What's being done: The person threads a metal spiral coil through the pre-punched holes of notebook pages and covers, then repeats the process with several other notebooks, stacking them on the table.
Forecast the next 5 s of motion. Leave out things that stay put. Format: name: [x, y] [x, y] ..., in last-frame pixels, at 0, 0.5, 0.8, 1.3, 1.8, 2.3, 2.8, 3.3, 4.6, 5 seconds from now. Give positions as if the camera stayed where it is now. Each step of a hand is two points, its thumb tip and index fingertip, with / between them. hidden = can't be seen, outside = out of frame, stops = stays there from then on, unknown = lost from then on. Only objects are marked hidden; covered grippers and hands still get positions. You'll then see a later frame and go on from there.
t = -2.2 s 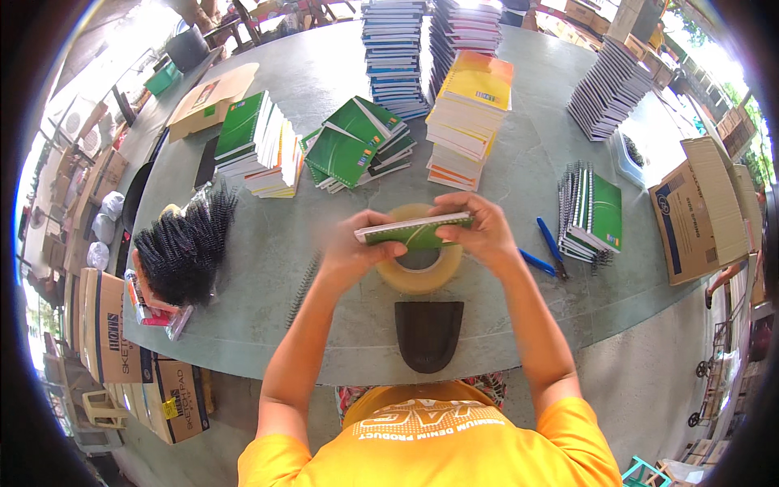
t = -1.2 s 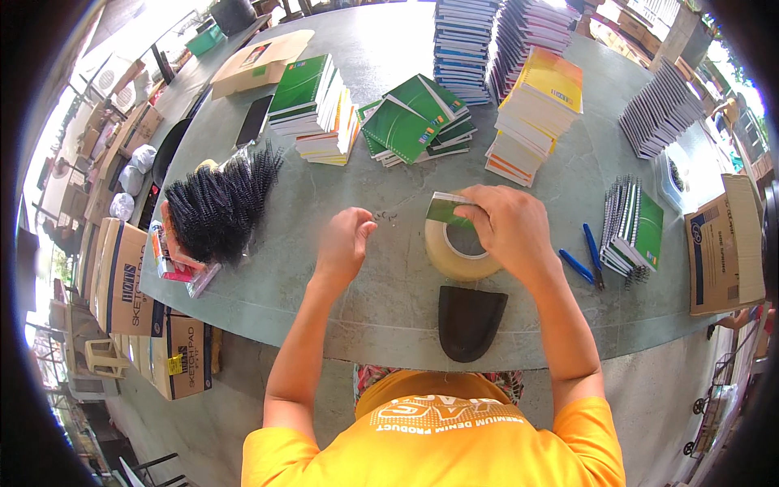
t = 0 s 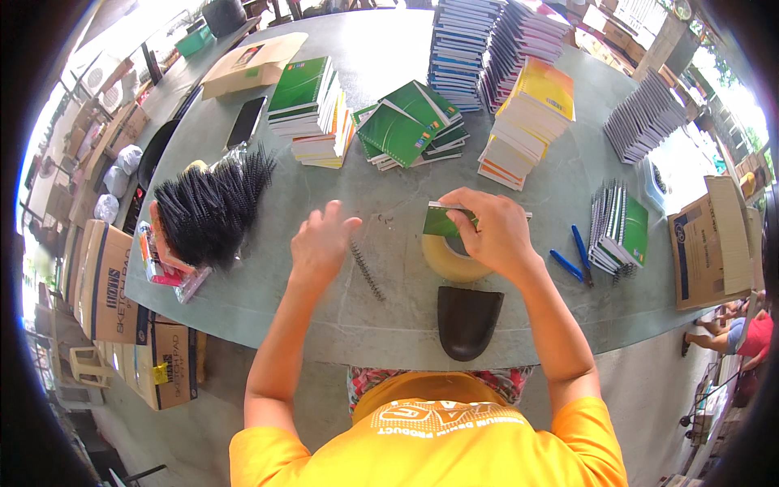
green notebook: [469, 222] [477, 220] [475, 225] [477, 230] [476, 231] [482, 230] [471, 241] [477, 226] [485, 231] [489, 228]
black spiral coil: [365, 268] [385, 229] [391, 224] [406, 234] [399, 238] [414, 231] [430, 224] [433, 220] hidden hidden
black rubber shoe heel: [469, 321] [469, 321] [469, 321] [469, 321] [469, 321] [469, 321] [469, 321] [469, 321] [431, 197] [478, 237]
left hand: [347, 235]/[339, 211] [410, 222]/[407, 209] [410, 217]/[410, 206] [409, 216]/[411, 213] [411, 229]/[407, 218] [402, 236]/[400, 224] [408, 224]/[409, 209] [412, 221]/[412, 197] [437, 228]/[457, 195] [457, 225]/[471, 198]
right hand: [455, 217]/[448, 207] [427, 220]/[449, 213] [425, 225]/[445, 219] [436, 229]/[440, 219] [437, 226]/[437, 217] [435, 221]/[433, 212] [445, 235]/[448, 221] [440, 219]/[444, 209] [486, 236]/[481, 218] [483, 237]/[477, 218]

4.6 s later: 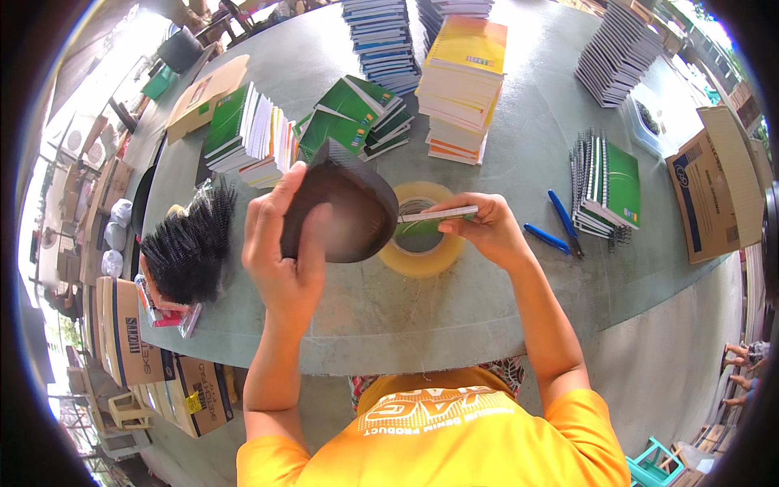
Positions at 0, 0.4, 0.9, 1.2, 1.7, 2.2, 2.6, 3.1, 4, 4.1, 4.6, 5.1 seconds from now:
green notebook: [436, 220] [440, 217] [413, 227] [425, 232] [427, 224] [421, 226] [410, 240] [615, 182] [606, 175] [605, 175] [622, 182] [621, 179]
black spiral coil: hidden hidden [403, 219] [416, 223] [420, 215] [406, 210] [391, 224] [625, 157] [626, 187] [626, 187] hidden hidden
black rubber shoe heel: [341, 209] [404, 239] [448, 304] [449, 311] stops
left hand: [363, 236]/[370, 199] [381, 230]/[388, 198] [435, 294]/[433, 262] [434, 282]/[429, 248] [435, 227]/[426, 205] [459, 224]/[470, 212] [448, 229]/[461, 205] [500, 207]/[489, 152] [591, 136]/[602, 162] [591, 139]/[600, 163] [599, 196]/[578, 173] [339, 164]/[335, 139]
right hand: [439, 226]/[427, 207] [434, 228]/[422, 209] [431, 230]/[420, 213] [440, 231]/[429, 210] [443, 228]/[438, 215] [452, 230]/[444, 215] [449, 232]/[440, 217] [647, 215]/[645, 191] [632, 197]/[626, 183] [633, 197]/[626, 183] [644, 213]/[632, 194] [523, 241]/[518, 218]

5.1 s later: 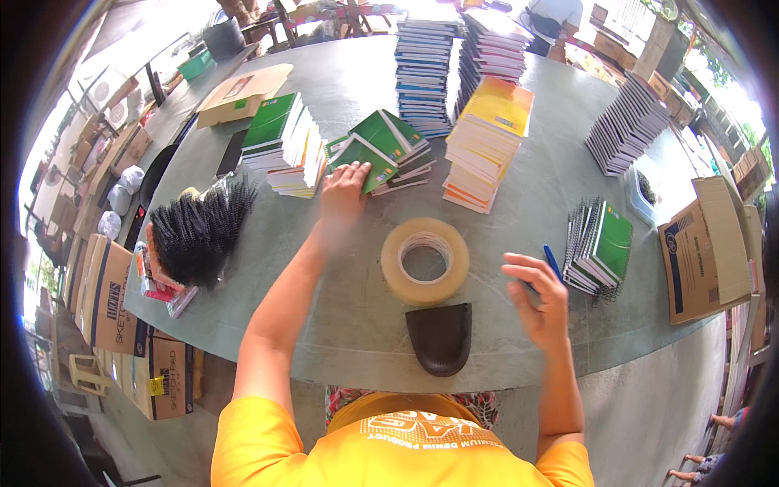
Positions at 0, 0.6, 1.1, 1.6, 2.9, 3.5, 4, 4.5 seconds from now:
green notebook: [363, 163] [436, 227] [423, 240] [411, 252] [415, 250] [428, 251] [430, 256] [436, 242]
black spiral coil: hidden hidden hidden hidden [337, 261] [358, 251] [348, 268] [376, 228]
black rubber shoe heel: [439, 338] [439, 338] [439, 338] [439, 338] [439, 338] [439, 338] [443, 343] [361, 273]
left hand: [361, 190]/[362, 165] [390, 245]/[379, 210] [417, 254]/[413, 235] [255, 206]/[244, 206] [364, 249]/[363, 244] [365, 261]/[359, 237] [431, 339]/[420, 309] [346, 256]/[345, 222]
right hand: [518, 284]/[516, 263] [457, 245]/[459, 220] [432, 234]/[453, 199] [414, 259]/[419, 246] [403, 250]/[398, 239] [383, 249]/[382, 235] [373, 256]/[377, 246] [442, 248]/[441, 230]

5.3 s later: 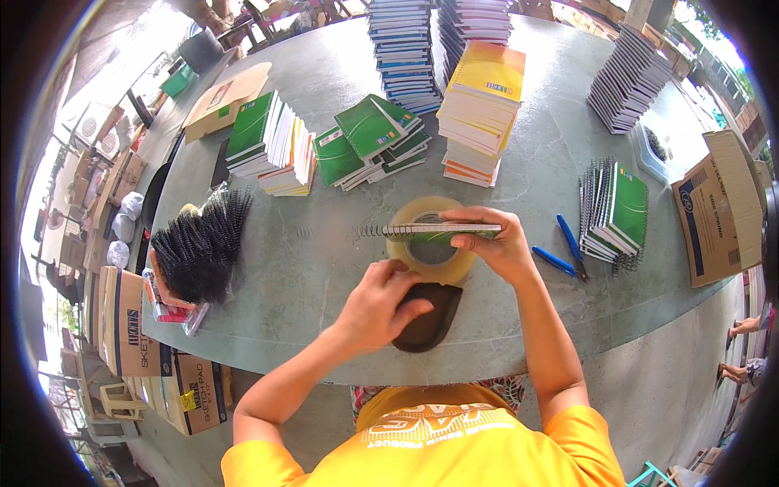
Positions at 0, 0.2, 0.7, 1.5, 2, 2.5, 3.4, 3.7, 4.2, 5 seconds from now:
green notebook: [443, 233] [445, 234] [437, 227] [441, 226] [424, 231] [436, 236] [444, 230] [455, 236] [453, 239] [452, 244]
black spiral coil: [365, 231] [372, 235] [371, 230] [364, 231] [359, 232] [399, 226] [407, 222] [433, 232] [438, 231] [421, 236]
black rubber shoe heel: [425, 315] [399, 282] [399, 282] [399, 282] [399, 280] [343, 247] [432, 274] [450, 270] [455, 310] [436, 329]
left hand: [413, 295]/[408, 270] [392, 243]/[380, 229] [381, 243]/[370, 228] [376, 232]/[358, 236] [395, 270]/[375, 258] [332, 258]/[321, 230] [402, 248]/[424, 218] [422, 260]/[437, 232] [448, 302]/[452, 270] [470, 238]/[479, 225]
right hand: [450, 241]/[445, 221] [454, 245]/[449, 228] [457, 237]/[453, 209] [407, 243]/[411, 228] [405, 233]/[410, 222] [457, 226]/[457, 208] [452, 247]/[444, 230] [455, 245]/[441, 228] [453, 240]/[443, 227] [461, 239]/[457, 230]

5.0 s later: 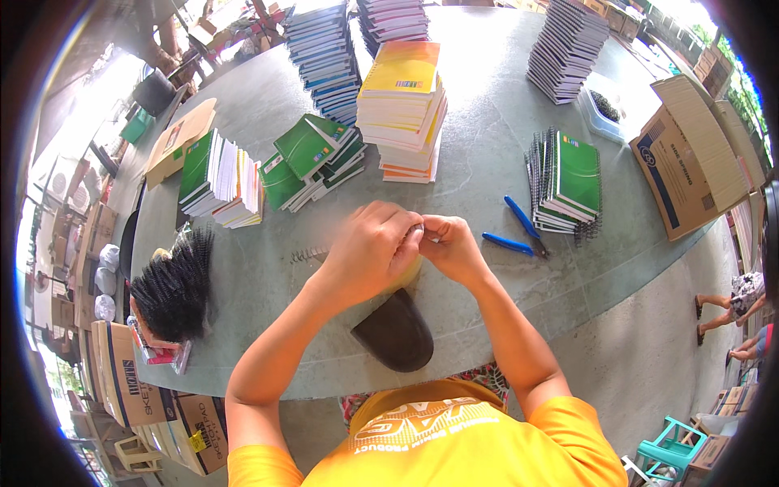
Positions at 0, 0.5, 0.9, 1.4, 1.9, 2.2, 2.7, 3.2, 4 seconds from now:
green notebook: [371, 248] [370, 244] [360, 250] [586, 169] [579, 165] [579, 164] [579, 164] [579, 170] [579, 170]
green notebook: [306, 147] [306, 147] [306, 147] [306, 147] [306, 147] [300, 149] [302, 149] [355, 230] [359, 229]
black spiral coil: [353, 245] [364, 235] [355, 240] [561, 164] [560, 165] [557, 163] [558, 162] [560, 169] [560, 169]
left hand: [407, 237]/[414, 223] [410, 238]/[413, 218] [407, 236]/[412, 224] [379, 229]/[374, 210] [328, 171]/[317, 154] [321, 176]/[317, 159] [320, 172]/[318, 158] [353, 239]/[336, 207] [362, 239]/[343, 220]
right hand: [404, 239]/[400, 230] [407, 239]/[402, 230] [406, 241]/[400, 231] [586, 182]/[590, 163] [551, 203]/[568, 182] [547, 202]/[568, 182] [544, 206]/[568, 180] [399, 239]/[389, 217] [380, 232]/[386, 206]

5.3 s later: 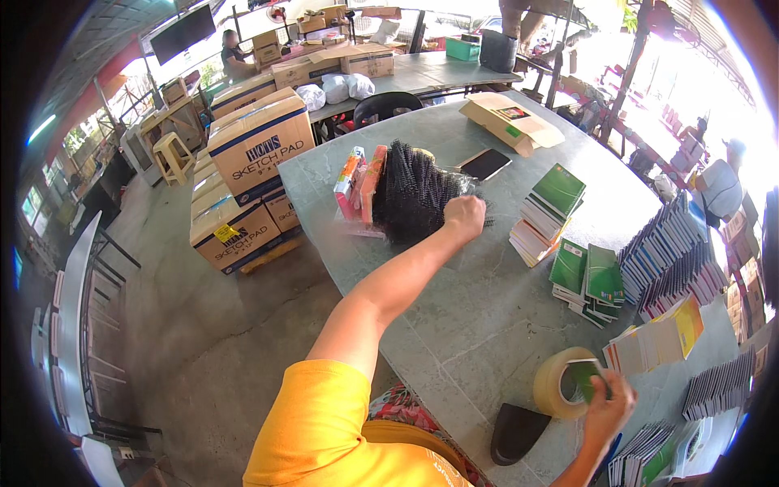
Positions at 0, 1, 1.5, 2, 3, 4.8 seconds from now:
black spiral coil: [482, 222] [516, 279] [543, 338] [556, 334] [551, 319] [587, 366]
black rubber shoe heel: [516, 433] [516, 433] [516, 433] [516, 433] [551, 371] [522, 445]
left hand: [471, 217]/[470, 216] [521, 266]/[532, 250] [561, 348]/[562, 338] [554, 344]/[560, 330] [539, 361]/[557, 343] [524, 437]/[539, 428]
right hand: [589, 381]/[598, 378] [571, 363]/[578, 357] [557, 350]/[570, 358] [573, 348]/[579, 343] [582, 385]/[588, 374] [582, 392]/[588, 378]

